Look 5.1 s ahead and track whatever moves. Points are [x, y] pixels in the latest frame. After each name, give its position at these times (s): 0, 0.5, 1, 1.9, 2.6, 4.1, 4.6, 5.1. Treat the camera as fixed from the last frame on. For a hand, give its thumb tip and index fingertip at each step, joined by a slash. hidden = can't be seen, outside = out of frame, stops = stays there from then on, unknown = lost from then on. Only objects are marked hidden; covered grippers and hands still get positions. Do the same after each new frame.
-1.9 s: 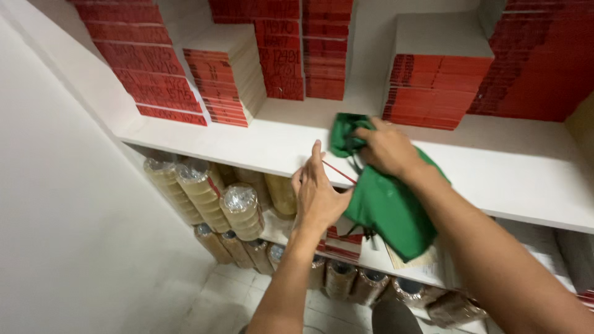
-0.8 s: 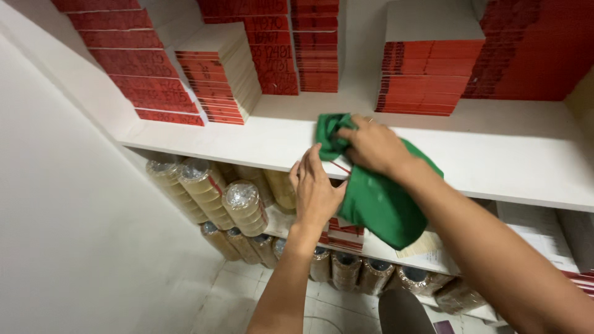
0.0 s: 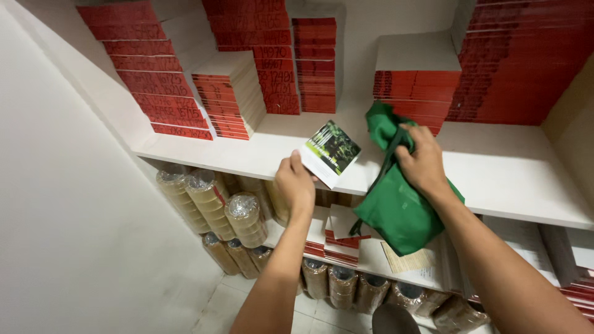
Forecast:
green cloth bag: [403, 190] [394, 192] [356, 200] [354, 206] [363, 191] stops
small red-spined booklet: [329, 153] [319, 166] [309, 177] [312, 186] [249, 142] [222, 62] stops
left hand: [296, 153]/[304, 162] [319, 179]/[282, 169] [327, 197]/[289, 173] [324, 196]/[293, 169] [224, 162]/[234, 169] [221, 64]/[213, 79] [269, 170]/[267, 173] [328, 246]/[295, 227]
right hand: [400, 147]/[399, 125] [378, 155]/[372, 132] [333, 167]/[331, 154] [325, 174]/[313, 161] [351, 153]/[349, 135] [347, 154]/[347, 138] stops

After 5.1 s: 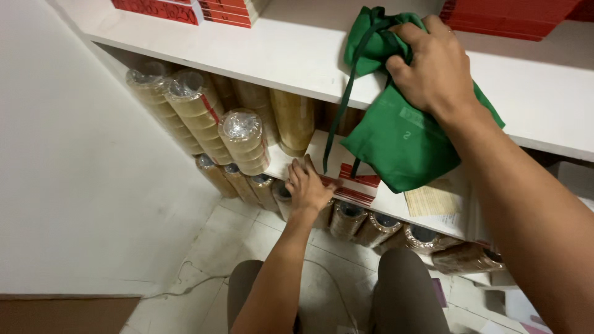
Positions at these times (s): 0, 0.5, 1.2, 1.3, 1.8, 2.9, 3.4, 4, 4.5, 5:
green cloth bag: [408, 116] [409, 117] [403, 131] [414, 138] [424, 152] [402, 143] [405, 144] [404, 141] [414, 136] [408, 147]
small red-spined booklet: [324, 153] [325, 152] [302, 166] [317, 130] hidden [364, 97] [363, 106] [363, 97] [362, 96] [354, 100]
left hand: [340, 183]/[303, 158] [333, 181]/[305, 155] [312, 202]/[262, 183] [318, 178]/[268, 158] [378, 127]/[335, 70] [362, 126]/[325, 75] [367, 119]/[325, 69] [372, 123]/[328, 69] [374, 125]/[327, 69] [370, 121]/[329, 69]
right hand: [395, 60]/[394, 30] [394, 56]/[392, 29] [393, 77]/[392, 48] [413, 74]/[415, 44] [375, 110]/[364, 87] [371, 91]/[358, 75] [364, 95]/[353, 81] [367, 99]/[359, 75] [379, 90]/[367, 75] [373, 93]/[361, 82]

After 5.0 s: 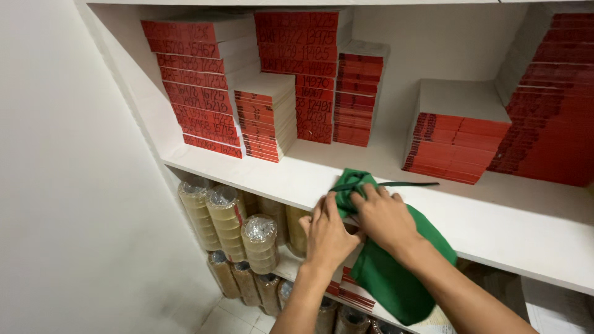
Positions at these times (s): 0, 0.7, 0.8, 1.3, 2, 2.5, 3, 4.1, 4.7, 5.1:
green cloth bag: [394, 252] [413, 231] [415, 228] [417, 232] [412, 249] [392, 236] [406, 259] [409, 238] [414, 240] [408, 228]
small red-spined booklet: [351, 221] [368, 201] [380, 191] [355, 204] [355, 209] [347, 210] [364, 200] [358, 206] [271, 92] [266, 82]
left hand: [363, 231]/[334, 194] [366, 219]/[362, 210] [357, 207]/[358, 202] [322, 204]/[325, 208] [338, 213]/[328, 205] [347, 223]/[329, 204] [356, 238]/[348, 218] [329, 220]/[334, 212] [253, 108]/[255, 115] [237, 87]/[242, 90]
right hand: [365, 210]/[356, 201] [424, 177]/[429, 170] [430, 176]/[435, 171] [415, 183]/[419, 166] [389, 208]/[382, 199] [364, 199]/[357, 192] [368, 229]/[353, 219] [408, 190]/[411, 177] [407, 195]/[410, 177] [406, 195]/[413, 179]

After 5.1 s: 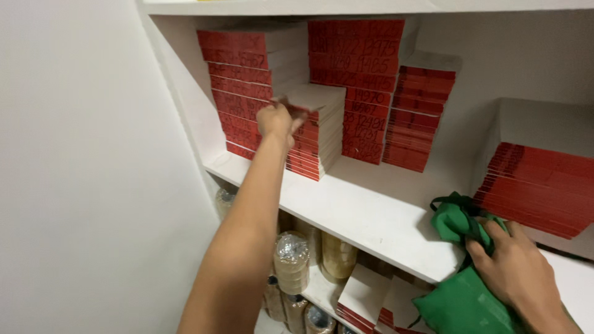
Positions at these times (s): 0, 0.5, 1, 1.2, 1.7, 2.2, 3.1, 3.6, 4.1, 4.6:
green cloth bag: [471, 283] [471, 281] [470, 281] [471, 282] [477, 297] [487, 295] [476, 285] [522, 311] [523, 323] [486, 326]
small red-spined booklet: [364, 291] [364, 291] [364, 291] [364, 291] [364, 291] [364, 291] [346, 317] [453, 268] [423, 253] hidden
left hand: [282, 101]/[287, 103] [308, 103]/[277, 105] [321, 104]/[290, 99] [322, 105]/[291, 99] [328, 169]/[308, 152] [377, 333]/[344, 295] outside/[338, 314] [478, 329]/[432, 264] [444, 289]/[403, 214] [440, 278]/[407, 204]
right hand: [472, 241]/[482, 221] [473, 243]/[478, 219] [473, 243]/[480, 220] [476, 244]/[482, 220] [476, 243]/[484, 217] [479, 234]/[488, 214] [475, 232]/[486, 206] [541, 248]/[551, 231] [466, 266]/[456, 230] [440, 255]/[437, 245]

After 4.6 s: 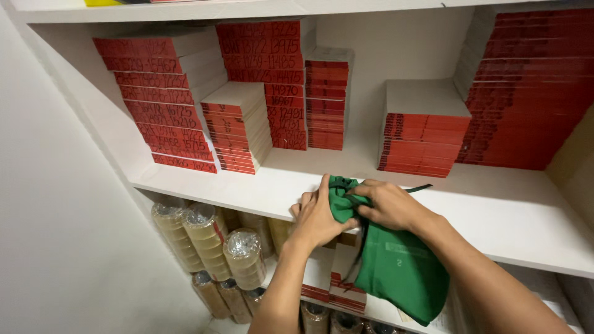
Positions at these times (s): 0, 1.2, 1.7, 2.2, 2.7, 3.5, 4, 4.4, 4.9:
green cloth bag: [397, 252] [376, 236] [372, 241] [408, 239] [407, 237] [401, 240] [368, 240] [359, 252] [371, 253]
small red-spined booklet: hidden [335, 208] [338, 212] [358, 206] [342, 191] [332, 204] [325, 208] [332, 208] [333, 202]
left hand: [359, 225]/[328, 175] [353, 225]/[320, 179] [355, 225]/[325, 192] [362, 247]/[347, 203] [325, 197]/[325, 193] [345, 233]/[298, 200] [342, 237]/[291, 204] [334, 239]/[288, 200] [333, 235]/[290, 204]
right hand: [358, 209]/[356, 202] [359, 195]/[351, 185] [353, 198]/[346, 188] [399, 190]/[401, 179] [397, 188]/[398, 174] [389, 199]/[386, 178] [352, 201]/[348, 190] [329, 223]/[324, 208] [333, 226]/[329, 214]

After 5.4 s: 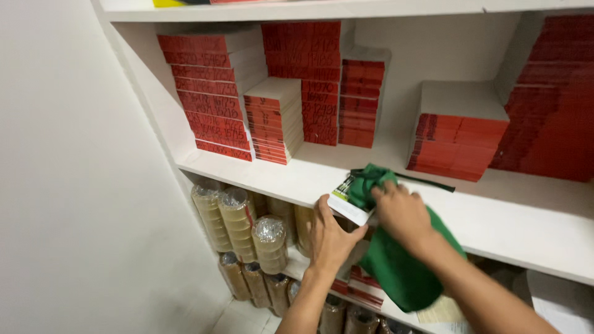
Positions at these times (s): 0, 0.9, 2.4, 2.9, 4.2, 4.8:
green cloth bag: [404, 243] [428, 235] [424, 213] [424, 212] [431, 231] [428, 232]
small red-spined booklet: [351, 200] [359, 202] [273, 87] stops
small red-spined booklet: [337, 262] [337, 262] [337, 262] [337, 262] [326, 265] [335, 228]
left hand: [363, 228]/[326, 195] [330, 224]/[341, 211] [265, 92]/[265, 95] [265, 114]/[274, 122] [340, 285]/[316, 260] [346, 267]/[310, 247]
right hand: [382, 205]/[377, 198] [416, 193]/[415, 174] [425, 203]/[428, 185] [422, 200]/[433, 187] [415, 186]/[425, 171] [414, 194]/[420, 180]

